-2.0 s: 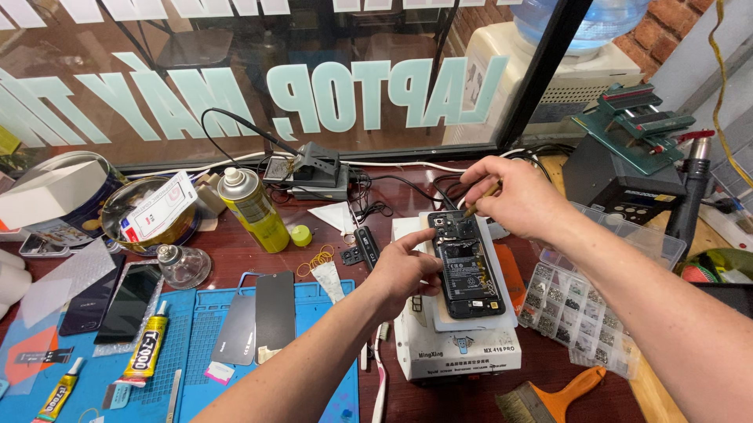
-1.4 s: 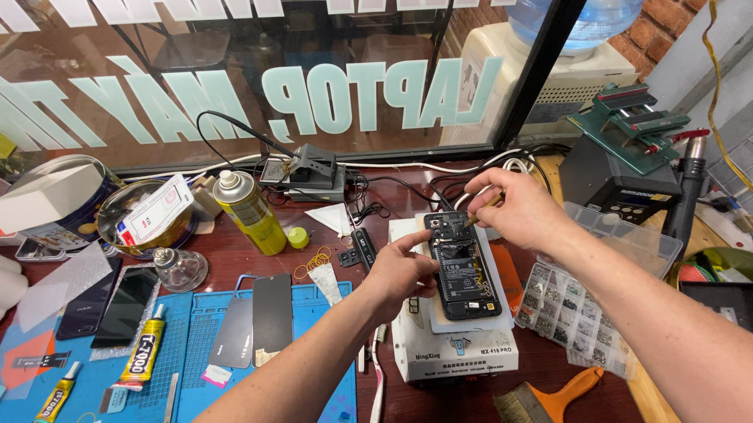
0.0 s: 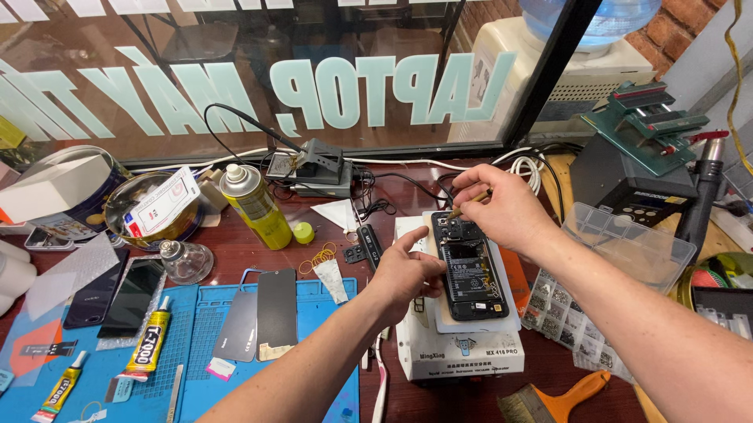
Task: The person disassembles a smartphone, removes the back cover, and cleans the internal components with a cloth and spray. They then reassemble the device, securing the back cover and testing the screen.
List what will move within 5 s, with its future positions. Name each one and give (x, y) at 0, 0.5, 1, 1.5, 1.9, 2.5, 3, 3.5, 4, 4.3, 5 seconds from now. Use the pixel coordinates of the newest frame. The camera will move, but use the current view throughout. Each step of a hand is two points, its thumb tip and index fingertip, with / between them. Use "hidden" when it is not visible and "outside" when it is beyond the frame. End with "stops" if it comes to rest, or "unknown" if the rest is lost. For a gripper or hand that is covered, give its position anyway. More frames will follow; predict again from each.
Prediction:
gold precision screwdriver: (469, 204) (466, 204) (468, 205) (468, 204) (448, 195) (446, 192) (456, 191) (467, 190) (479, 189) (483, 191) (488, 191)
left hand: (443, 269)/(427, 232) (445, 269)/(428, 231) (445, 269)/(427, 231) (444, 267)/(426, 231) (444, 269)/(427, 230) (444, 269)/(428, 229) (443, 269)/(428, 231) (444, 269)/(429, 231) (416, 213)/(422, 200) (424, 211)/(430, 197) (428, 209)/(431, 196)
right hand: (463, 206)/(455, 189) (460, 206)/(451, 189) (462, 207)/(454, 187) (462, 202)/(455, 186) (441, 204)/(435, 188) (443, 197)/(441, 184) (437, 199)/(437, 188) (441, 195)/(430, 184) (482, 180)/(480, 159) (483, 183)/(480, 159) (488, 186)/(486, 161)

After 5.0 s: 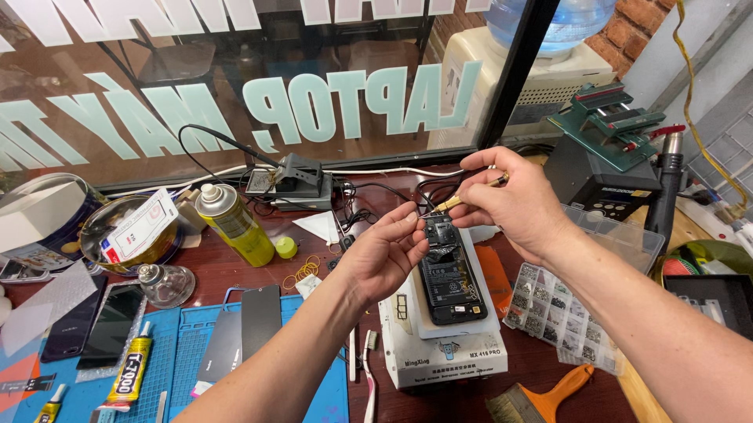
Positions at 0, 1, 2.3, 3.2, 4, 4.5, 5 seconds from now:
gold precision screwdriver: (466, 195) (460, 190) hidden hidden (463, 175) (466, 167) (469, 168)
left hand: (410, 216)/(413, 203) (419, 225)/(451, 184) (395, 244)/(396, 239) (390, 212)/(387, 208) (410, 196)/(409, 189) (411, 186)/(409, 177) (415, 186)/(416, 177)
right hand: (465, 190)/(463, 166) (462, 197)/(452, 178) (452, 194)/(447, 186) (454, 199)/(448, 181) (460, 167)/(460, 150) (465, 157)/(465, 139) (467, 158)/(468, 141)

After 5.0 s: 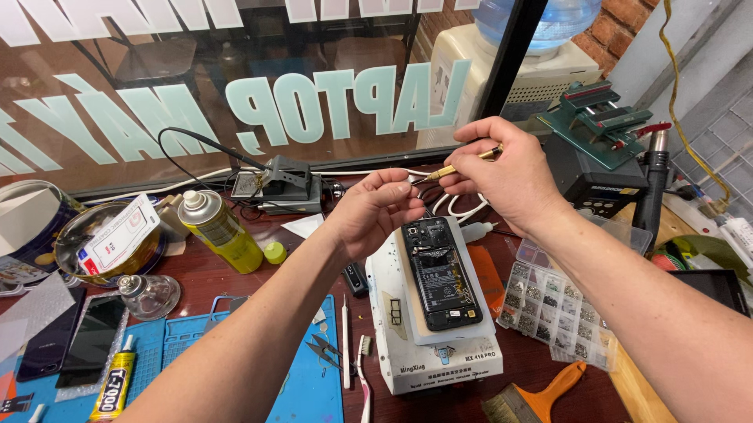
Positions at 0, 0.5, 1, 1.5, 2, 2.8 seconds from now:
gold precision screwdriver: (459, 166) (459, 169) (463, 182) (453, 188) stops
left hand: (405, 184)/(406, 176) (407, 186)/(410, 178) (423, 202)/(423, 194) (416, 224)/(449, 180) (415, 230)/(450, 185) (379, 213)/(385, 200)
right hand: (457, 156)/(457, 139) (457, 159)/(458, 143) (460, 182)/(453, 167) (459, 188)/(450, 175) (459, 192)/(450, 178) (452, 195)/(447, 184)

